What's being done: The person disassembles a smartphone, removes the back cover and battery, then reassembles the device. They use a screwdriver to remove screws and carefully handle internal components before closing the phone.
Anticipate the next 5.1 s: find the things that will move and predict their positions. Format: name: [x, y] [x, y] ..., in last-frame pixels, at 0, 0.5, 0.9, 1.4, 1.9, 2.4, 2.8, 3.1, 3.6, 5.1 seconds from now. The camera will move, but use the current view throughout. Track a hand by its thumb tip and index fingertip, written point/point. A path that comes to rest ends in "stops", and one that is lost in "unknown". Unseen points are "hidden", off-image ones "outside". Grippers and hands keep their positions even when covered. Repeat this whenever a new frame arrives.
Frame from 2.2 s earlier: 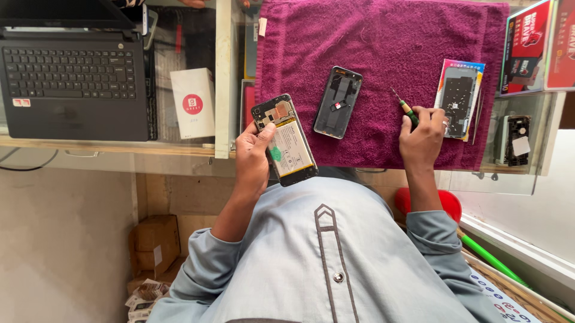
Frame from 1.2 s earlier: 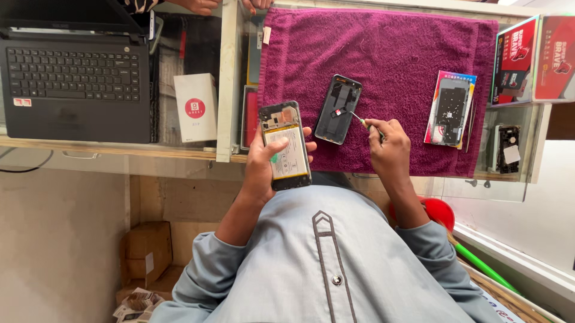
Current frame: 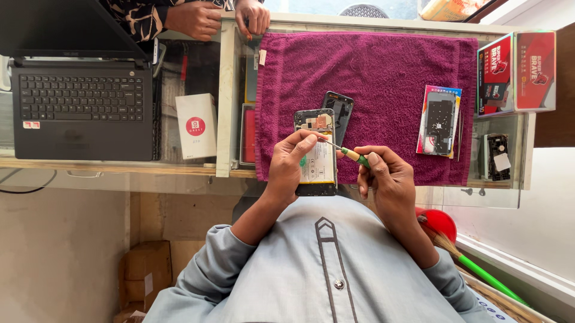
green-handled screwdriver: [352, 155] [351, 154] [354, 156] [358, 159] [371, 159] [357, 164] [351, 163] [351, 161] [351, 159] [350, 155]
left hand: [312, 136]/[324, 140] [314, 135]/[321, 136] [318, 138]/[325, 137] [320, 140]/[326, 141] [305, 142]/[271, 105] [308, 139]/[312, 127] [313, 142]/[310, 120] [315, 143]/[311, 119] [316, 143]/[314, 118] [319, 144]/[315, 122]
right hand: [374, 156]/[357, 153] [372, 158]/[358, 153] [371, 160]/[360, 153] [359, 161]/[360, 153] [378, 165]/[379, 156] [357, 167]/[361, 159] [351, 167]/[354, 158] [352, 166]/[356, 158] [349, 164]/[354, 154] [347, 152]/[354, 150]

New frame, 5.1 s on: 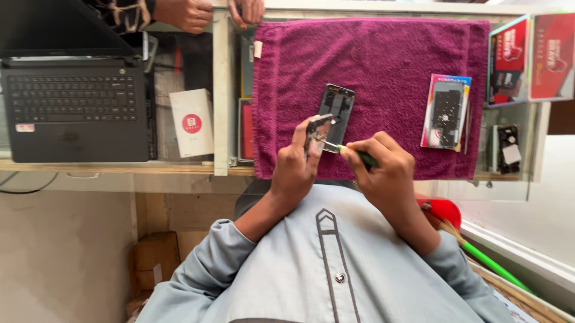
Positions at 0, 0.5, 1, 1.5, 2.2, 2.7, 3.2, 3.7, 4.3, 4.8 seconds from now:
smartphone: [317, 141] [313, 138] [284, 142] [272, 148] [272, 152] [280, 147] [280, 138] [288, 141] [304, 141] [298, 143]
green-handled screwdriver: [349, 152] [341, 146] [393, 121] [380, 124] stops
glossy phone back cover: [336, 114] [336, 114] [336, 114] [336, 114] [336, 114] [336, 114] [325, 120] [337, 120] [319, 122] [291, 135]
small SIM card tray: [334, 121] [334, 121] [334, 121] [329, 119] hidden hidden hidden hidden hidden [366, 138]
left hand: [316, 140]/[312, 117] [313, 139]/[308, 114] [280, 128]/[282, 116] [267, 137]/[267, 125] [270, 141]/[267, 129] [273, 136]/[276, 121] [286, 146]/[276, 115] [280, 142]/[293, 113] [292, 122]/[312, 113] [264, 117]/[307, 108]
right hand: [345, 149]/[352, 146] [343, 149]/[346, 143] [396, 127]/[401, 112] [335, 125]/[333, 117] [354, 127]/[356, 124] [356, 125]/[363, 127] [352, 126]/[361, 107] [369, 129]/[372, 110] [341, 135]/[341, 117] [308, 160]/[310, 137]

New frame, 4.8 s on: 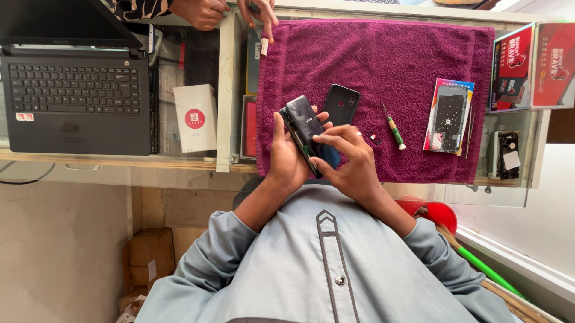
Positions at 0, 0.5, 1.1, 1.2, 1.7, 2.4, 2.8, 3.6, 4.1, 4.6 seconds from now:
smartphone: [304, 142] [310, 138] [308, 137] [308, 137] [310, 134] [335, 147] [337, 160] [331, 173] [324, 162] [332, 162]
glossy phone back cover: [313, 133] [312, 133] [310, 133] [310, 133] [311, 131] [334, 148] [337, 162] hidden hidden hidden
left hand: [270, 114]/[314, 108] [266, 116]/[315, 108] [282, 115]/[309, 105] [282, 115]/[308, 105] [304, 124]/[314, 103] [315, 135]/[322, 124] [324, 164]/[330, 149] [323, 177]/[328, 160] [309, 165]/[305, 157] [300, 170]/[299, 161]
right hand: [313, 160]/[317, 137] [311, 162]/[323, 122] [310, 163]/[323, 125] [311, 163]/[323, 125] [309, 170]/[324, 127] [340, 152]/[343, 146] [359, 170]/[364, 146] [351, 180]/[355, 164] [342, 172]/[352, 159] [362, 172]/[371, 158]

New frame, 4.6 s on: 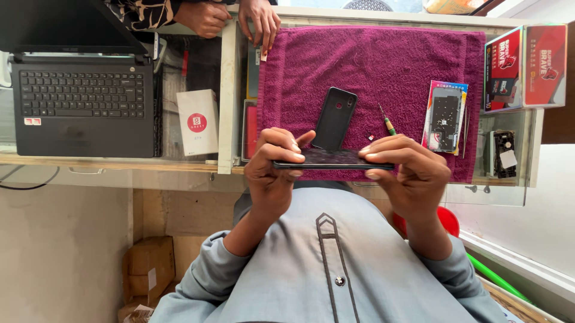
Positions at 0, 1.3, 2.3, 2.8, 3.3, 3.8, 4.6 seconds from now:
smartphone: [332, 161] [331, 171] [309, 149] [300, 143] [316, 151] [320, 153] [325, 144]
left hand: [302, 169]/[300, 160] [321, 170]/[322, 159] [288, 143]/[308, 142] [276, 134]/[293, 131] [295, 150]/[292, 141] [318, 156]/[309, 149] [285, 134]/[292, 136]
right hand: [363, 170]/[370, 156] [338, 179]/[349, 165] [329, 169]/[335, 161] [324, 170]/[330, 165] [338, 163]/[341, 154] [323, 160]/[329, 150] [361, 155]/[363, 143]

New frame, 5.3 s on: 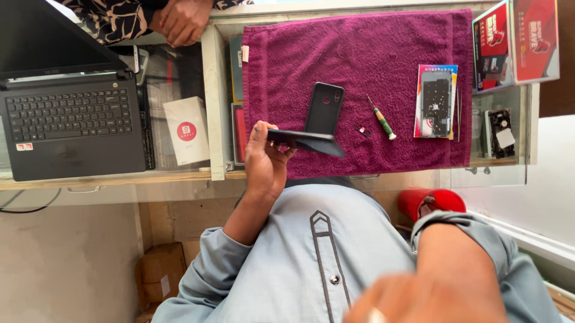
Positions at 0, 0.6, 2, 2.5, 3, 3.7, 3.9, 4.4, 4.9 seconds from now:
smartphone: [304, 141] [302, 165] [284, 140] [280, 141] [280, 141] [280, 141] [275, 139] [276, 137] [314, 126]
small SIM card tray: [365, 132] [365, 132] [316, 164] [316, 165] [313, 160] [312, 163] [310, 157] hidden hidden
left hand: [258, 125]/[268, 132] [291, 145]/[303, 120] [286, 132]/[281, 120] [285, 133]/[275, 118] [287, 135]/[276, 119] [288, 136]/[276, 123] [281, 131]/[267, 116] [281, 130]/[267, 114] [293, 135]/[290, 126]
right hand: outside outside [323, 158]/[317, 157] [321, 157]/[316, 155] [319, 159]/[315, 156] [311, 162]/[314, 151] [315, 151]/[314, 153] [310, 150]/[310, 155] [345, 136]/[340, 129]

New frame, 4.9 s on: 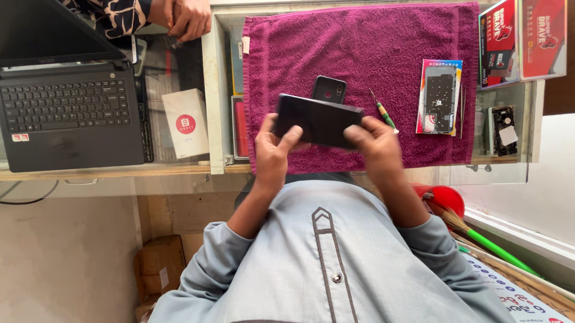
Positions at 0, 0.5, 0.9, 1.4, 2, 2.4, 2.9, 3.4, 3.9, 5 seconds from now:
smartphone: [318, 121] [345, 134] [325, 144] [326, 141] [374, 131] [370, 123] [339, 126] [331, 147] [330, 134] [334, 124]
black phone case: [329, 91] [329, 91] [329, 91] [329, 91] [330, 109] [325, 110] [327, 120] [325, 145] [330, 134] [335, 125]
left hand: [297, 130]/[294, 121] [314, 146]/[313, 131] [318, 149]/[318, 133] [305, 135]/[306, 125] [316, 131]/[303, 129] [299, 116]/[298, 110] [309, 132]/[309, 120] [311, 138]/[314, 130] [314, 145]/[306, 112] [310, 145]/[315, 134]
right hand: [349, 132]/[345, 125] [375, 132]/[373, 122] [349, 142]/[350, 134] [343, 143]/[345, 139] [390, 124]/[403, 109] [390, 117]/[403, 103] [348, 115]/[369, 92] [367, 126]/[358, 119] [368, 119]/[359, 121] [366, 121]/[352, 104]

